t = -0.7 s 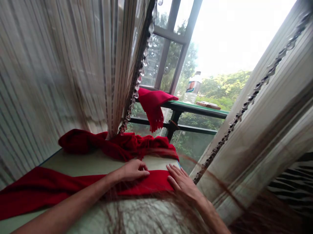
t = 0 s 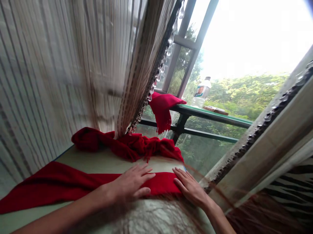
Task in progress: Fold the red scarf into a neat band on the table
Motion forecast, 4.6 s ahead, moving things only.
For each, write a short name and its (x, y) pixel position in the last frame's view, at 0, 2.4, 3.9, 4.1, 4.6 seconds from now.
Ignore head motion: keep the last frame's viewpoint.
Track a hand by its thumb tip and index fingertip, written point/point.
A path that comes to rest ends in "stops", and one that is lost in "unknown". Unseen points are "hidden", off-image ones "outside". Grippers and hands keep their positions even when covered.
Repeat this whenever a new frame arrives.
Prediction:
red scarf folded into a band: (110, 182) (124, 186) hidden hidden (129, 188)
left hand: (150, 191)/(156, 176) (6, 177)/(17, 171) unknown
right hand: (174, 180)/(172, 170) (137, 187)/(136, 173) unknown

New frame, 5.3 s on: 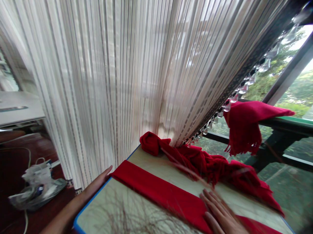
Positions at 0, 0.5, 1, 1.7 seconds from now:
left hand: (116, 168)/(124, 176) (110, 162)/(119, 164) (109, 160)/(106, 174) (167, 179)/(165, 179)

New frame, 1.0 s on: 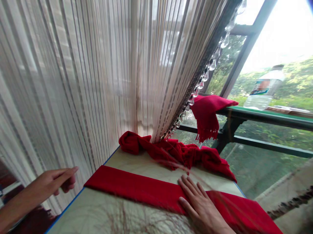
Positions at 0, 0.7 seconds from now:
left hand: (80, 170)/(77, 187) (146, 177)/(145, 177)

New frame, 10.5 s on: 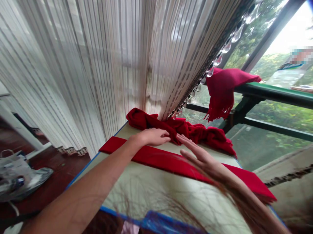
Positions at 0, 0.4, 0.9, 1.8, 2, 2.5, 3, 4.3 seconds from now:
left hand: (170, 140)/(169, 136) (168, 145)/(170, 144) (170, 154)/(170, 153) stops

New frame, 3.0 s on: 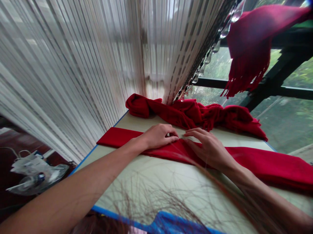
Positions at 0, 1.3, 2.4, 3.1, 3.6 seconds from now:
right hand: (187, 140)/(184, 137) (186, 140)/(190, 144) (187, 139)/(188, 139) (182, 144)/(178, 134) (182, 143)/(178, 134)

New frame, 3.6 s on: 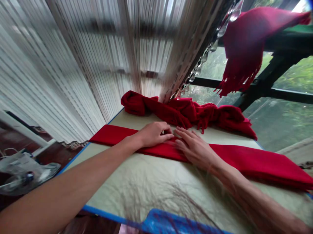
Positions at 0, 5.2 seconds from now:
red scarf folded into a band: (174, 150) (184, 150)
left hand: (174, 137)/(171, 136) (205, 84)/(212, 84)

